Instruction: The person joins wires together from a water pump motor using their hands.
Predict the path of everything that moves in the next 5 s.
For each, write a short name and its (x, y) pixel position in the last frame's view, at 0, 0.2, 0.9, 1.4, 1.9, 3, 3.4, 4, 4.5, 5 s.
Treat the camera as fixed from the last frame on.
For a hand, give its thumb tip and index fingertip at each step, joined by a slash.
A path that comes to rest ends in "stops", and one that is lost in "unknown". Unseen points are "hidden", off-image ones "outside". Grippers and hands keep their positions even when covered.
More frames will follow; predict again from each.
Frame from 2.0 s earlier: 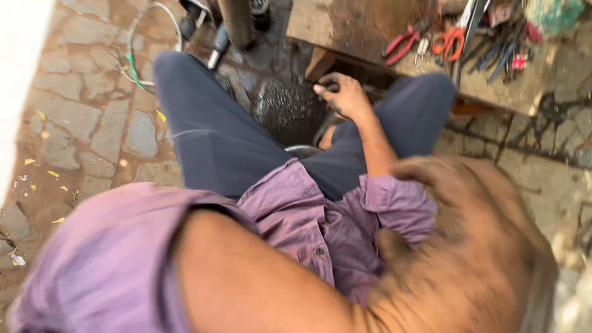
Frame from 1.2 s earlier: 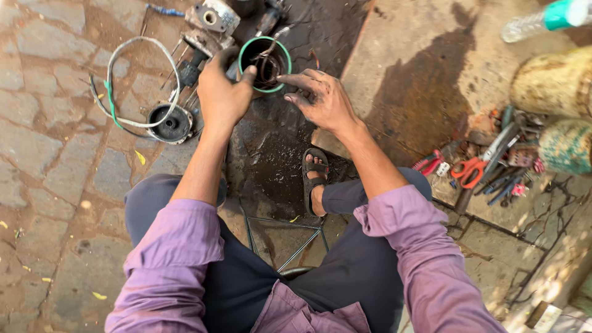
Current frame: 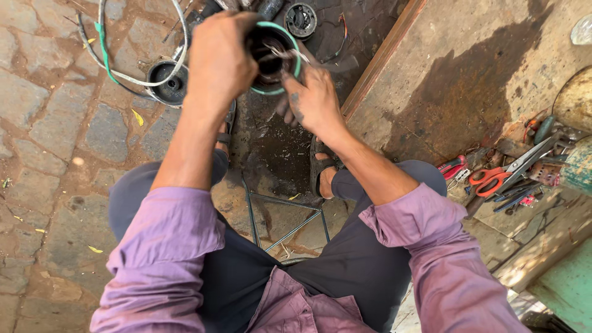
green-rimmed cylindrical pump motor casing: (273, 59) (300, 92) (349, 80) (266, 112) (295, 116) (261, 117) (279, 113) (283, 118) (262, 111) (262, 111)
motor lead wires with black sleeve: (299, 55) (299, 55) (299, 55) (299, 55) (299, 55) (299, 55) (299, 55) (299, 55) (324, 101) (328, 104)
left hand: (247, 47)/(260, 23) (286, 73)/(296, 59) (330, 79)/(332, 68) (246, 119)/(236, 114) (289, 96)/(292, 89) (253, 125)/(243, 127) (258, 114)/(251, 108) (265, 118)/(252, 114) (302, 116)/(299, 105) (310, 116)/(310, 106)
right hand: (287, 72)/(286, 53) (303, 100)/(299, 104) (366, 74)/(355, 59) (283, 94)/(272, 83) (308, 119)/(304, 118) (267, 90)/(250, 86) (301, 101)/(286, 87) (322, 127)/(324, 102) (340, 102)/(336, 99) (341, 99)/(336, 96)

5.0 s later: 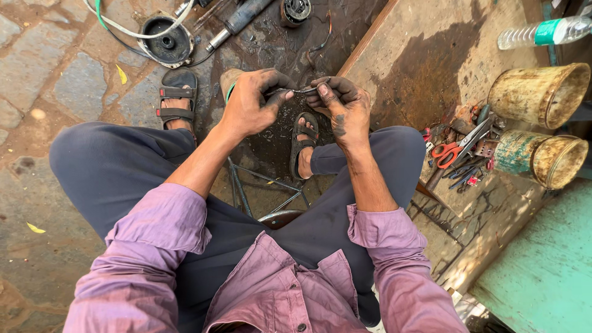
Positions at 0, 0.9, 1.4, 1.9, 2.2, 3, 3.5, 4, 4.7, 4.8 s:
motor lead wires with black sleeve: (303, 90) (272, 63) (280, 61) (280, 63) (278, 67) (283, 84) (283, 85) (280, 78) (274, 73) (273, 71)
left hand: (289, 96)/(290, 87) (275, 95)/(278, 87) (272, 93)/(277, 89) (274, 96)/(275, 90) (274, 102)/(276, 94) (274, 112)/(283, 100) (274, 111)/(282, 100) (272, 105)/(279, 96) (271, 101)/(279, 91) (270, 101)/(279, 89)
right hand: (320, 85)/(316, 81) (307, 96)/(311, 95) (307, 98)/(305, 100) (305, 100)/(304, 99) (304, 97)/(309, 90) (308, 106)/(306, 105) (309, 105)/(307, 107) (307, 97)/(309, 106) (300, 94)/(306, 89) (297, 96)/(301, 92)

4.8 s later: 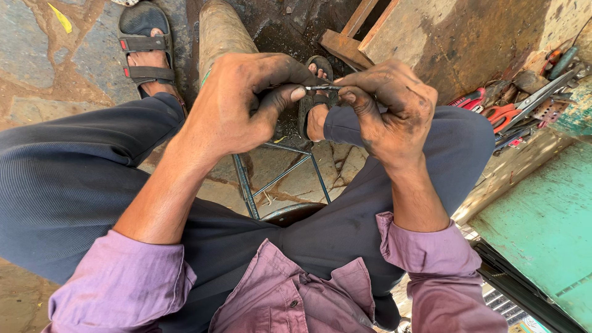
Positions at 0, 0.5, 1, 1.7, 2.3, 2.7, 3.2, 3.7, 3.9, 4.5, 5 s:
motor lead wires with black sleeve: (316, 88) (318, 89) (321, 98) (318, 99) (318, 94) (319, 93) (315, 95) (311, 113) (308, 114) (304, 111) (303, 107)
left hand: (295, 95)/(310, 76) (292, 95)/(310, 75) (293, 103)/(309, 86) (289, 104)/(307, 92) (293, 98)/(307, 83) (293, 97)/(306, 83) (294, 100)/(305, 87) (285, 117)/(298, 95) (282, 118)/(299, 98) (281, 117)/(296, 97) (287, 110)/(293, 90)
right hand: (339, 88)/(343, 79) (346, 90)/(340, 97) (336, 104)/(343, 95) (335, 107)/(343, 97) (344, 95)/(344, 101) (348, 87)/(339, 101) (347, 91)/(340, 102) (337, 103)/(335, 133) (331, 113)/(325, 124) (351, 102)/(329, 121) (326, 131)/(313, 140)

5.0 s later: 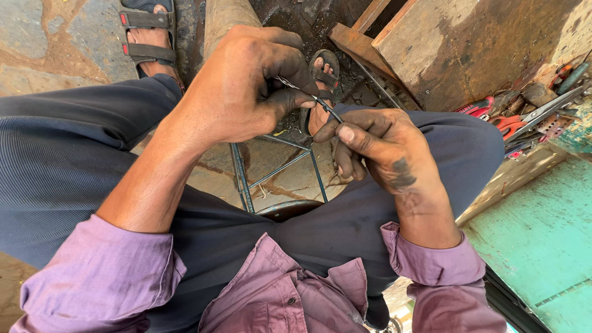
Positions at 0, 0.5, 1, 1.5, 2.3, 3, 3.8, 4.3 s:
motor lead wires with black sleeve: (319, 101) (320, 105) (319, 104) (319, 105) (319, 71) (309, 65) (295, 51) (288, 64)
left hand: (303, 103)/(311, 82) (302, 109)/(296, 92) (304, 109)/(296, 93) (301, 108)/(296, 92) (313, 79)/(313, 59) (307, 99)/(307, 49) (268, 83)/(264, 60) (264, 87)/(256, 62)
right hand: (342, 129)/(325, 137) (333, 137)/(325, 129) (349, 130)/(327, 131) (387, 122)/(355, 120) (353, 73)/(355, 70) outside/(349, 39) outside/(348, 38) outside/(333, 58)

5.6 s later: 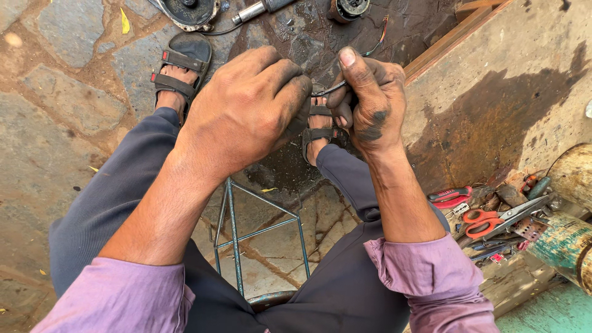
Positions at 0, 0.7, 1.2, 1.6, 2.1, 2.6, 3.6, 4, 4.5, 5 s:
motor lead wires with black sleeve: (320, 93) (324, 93) (328, 90) (324, 90) (325, 93) (324, 96) (310, 90) (297, 107) (293, 134) (301, 140)
left hand: (296, 119)/(304, 81) (299, 109)/(296, 86) (289, 103)/(307, 72) (296, 101)/(302, 67) (302, 108)/(304, 86) (291, 111)/(300, 82) (255, 79)/(276, 53) (265, 126)/(263, 134) (304, 150)/(311, 138) (314, 152)/(331, 143)
right hand: (350, 53)/(337, 88) (348, 55)/(337, 94) (347, 53)/(338, 93) (348, 58)/(337, 97) (348, 59)/(334, 94) (340, 63)/(330, 98) (359, 57)/(349, 88) (346, 115)/(328, 135) (362, 133)/(337, 138) (346, 107)/(346, 93)

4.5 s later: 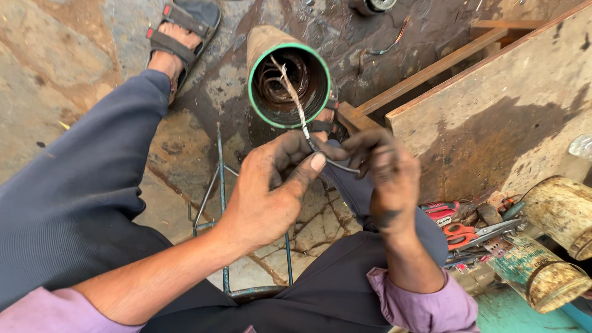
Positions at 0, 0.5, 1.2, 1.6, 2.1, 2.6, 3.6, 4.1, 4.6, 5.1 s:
motor lead wires with black sleeve: (308, 139) (313, 145) (311, 138) (315, 142) (320, 139) (323, 135) (317, 133) (327, 135) (341, 130) (341, 123)
left hand: (319, 159)/(327, 146) (326, 161)/(344, 153) (321, 163)/(325, 157) (315, 167)/(315, 149) (309, 168)/(307, 158) (302, 168)/(304, 151) (313, 162)/(309, 147) (301, 165)/(309, 118) (331, 165)/(338, 115) (321, 176)/(325, 105)
right hand: (385, 152)/(349, 147) (370, 118)/(371, 102) (334, 148)/(336, 138) (323, 151)/(324, 143) (323, 151)/(327, 146) (325, 146)/(330, 144) (326, 146)/(329, 134) (330, 143)/(334, 143) (338, 139)/(331, 131) (358, 138)/(352, 134)

